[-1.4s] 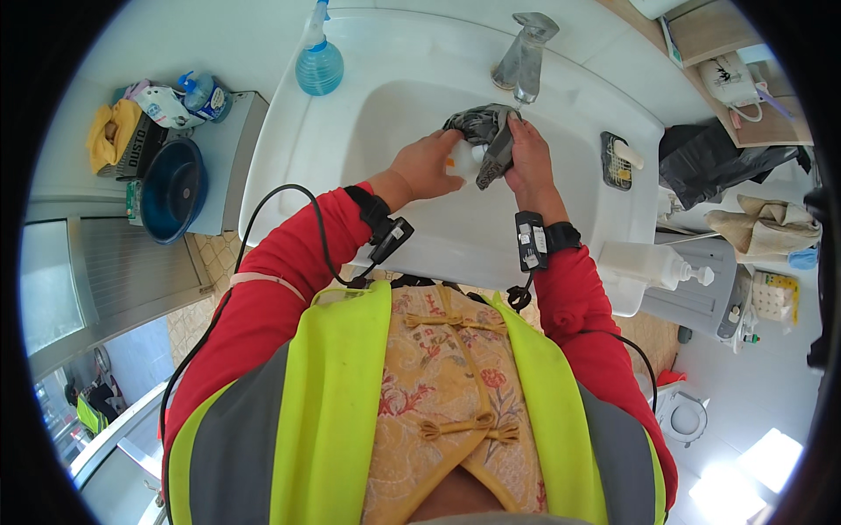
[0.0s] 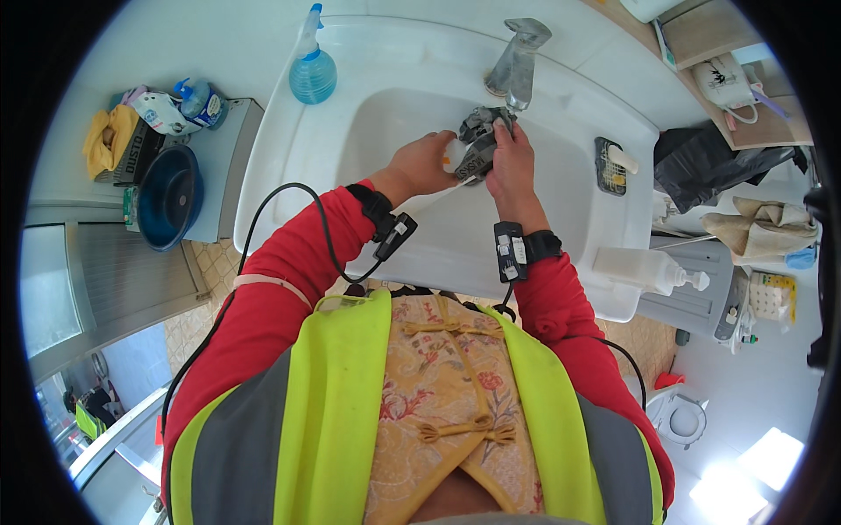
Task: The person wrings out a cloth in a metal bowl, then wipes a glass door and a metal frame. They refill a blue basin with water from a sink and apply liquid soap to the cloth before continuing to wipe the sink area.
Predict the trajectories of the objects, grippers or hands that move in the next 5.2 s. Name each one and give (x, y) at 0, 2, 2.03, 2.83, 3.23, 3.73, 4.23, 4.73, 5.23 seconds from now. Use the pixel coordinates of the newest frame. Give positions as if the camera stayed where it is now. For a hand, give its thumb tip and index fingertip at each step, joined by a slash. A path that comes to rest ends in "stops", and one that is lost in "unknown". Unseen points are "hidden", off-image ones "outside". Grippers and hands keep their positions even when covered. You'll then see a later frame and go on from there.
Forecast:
white pump bottle: (452, 160) (441, 182) (440, 186) (464, 153) (468, 133) (459, 133) (471, 139) (461, 149) (458, 158)
dark gray cloth: (481, 142) (475, 136) (471, 138) (464, 187) (481, 183) (490, 173) (476, 190) (478, 192) (474, 161)
left hand: (456, 180)/(451, 137) (457, 165)/(438, 131) (458, 163)/(436, 130) (472, 135)/(452, 107) (460, 96)/(459, 87) (473, 118)/(458, 115) (478, 131)/(470, 119) (467, 134)/(454, 124) (474, 125)/(457, 124)
right hand: (502, 119)/(493, 116) (496, 123)/(485, 117) (491, 128)/(482, 120) (488, 157)/(469, 160) (499, 157)/(483, 156) (486, 161)/(495, 155) (483, 160)/(480, 155) (455, 157)/(469, 144) (469, 140)/(487, 127)

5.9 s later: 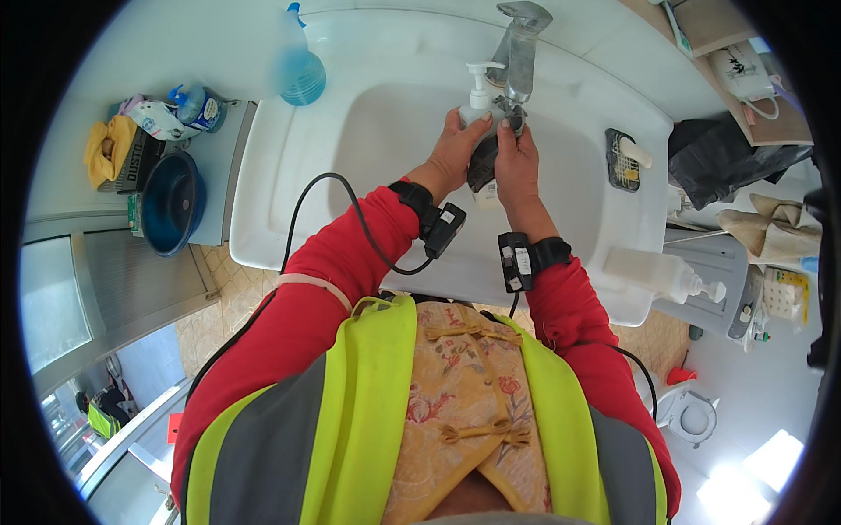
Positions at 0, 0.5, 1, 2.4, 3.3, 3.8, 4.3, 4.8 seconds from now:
white pump bottle: (478, 129) (457, 146) (463, 147) (483, 131) (495, 141) (491, 117) (472, 127) (461, 135)
dark gray cloth: (486, 155) (494, 180) (494, 180) (498, 187) (526, 164) (513, 140) (495, 176) (492, 184)
left hand: (487, 114)/(478, 113) (455, 105)/(444, 100) (458, 106)/(449, 99) (459, 74)/(483, 83) (497, 99)/(472, 107) (500, 114)/(485, 112) (434, 87)/(436, 93) (427, 99)/(439, 102)
right hand: (504, 124)/(500, 118) (524, 120)/(516, 123) (516, 95)/(507, 98) (516, 157)/(509, 153) (516, 160)/(540, 151) (497, 150)/(526, 130) (521, 155)/(519, 152) (515, 154)/(514, 152)

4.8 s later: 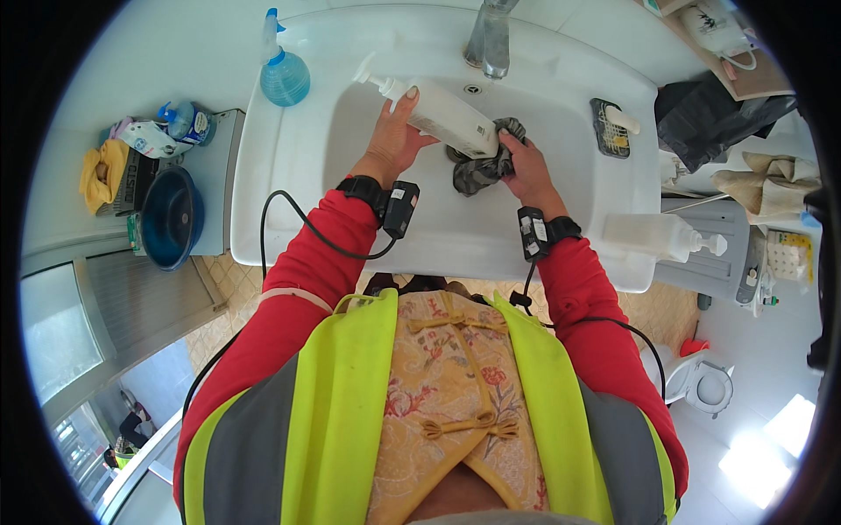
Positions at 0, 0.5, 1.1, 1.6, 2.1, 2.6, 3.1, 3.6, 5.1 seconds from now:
white pump bottle: (447, 118) (438, 114) (468, 104) (436, 99) (272, 124) (161, 168) (206, 122) (210, 113) (206, 114)
left hand: (409, 86)/(423, 89) (402, 84)/(408, 87) (451, 84)/(421, 88) (440, 115)/(400, 79) (261, 130)/(239, 111) (165, 164)/(147, 173) (217, 125)/(197, 124) (221, 115)/(202, 117) (219, 114)/(207, 120)
right hand: (502, 132)/(502, 131) (507, 203)/(501, 175) (511, 110)/(489, 115) (489, 138)/(489, 136) (431, 165)/(432, 150) (394, 233)/(390, 211) (407, 254)/(407, 227) (416, 263)/(411, 232) (400, 260)/(395, 230)

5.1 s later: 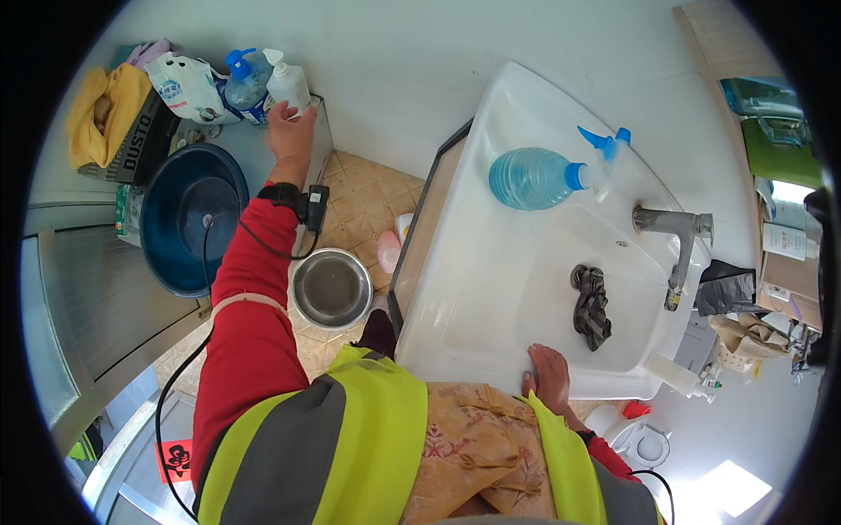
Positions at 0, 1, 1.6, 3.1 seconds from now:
round blue spray bottle: (535, 179) (343, 143) (271, 136) (305, 177)
left hand: (319, 104)/(291, 100) (324, 125)/(323, 109) (275, 130)/(254, 128) (434, 285)/(409, 237)
right hand: (528, 374)/(532, 350) (534, 367)/(539, 347) (532, 373)/(540, 351) (563, 316)/(575, 292)

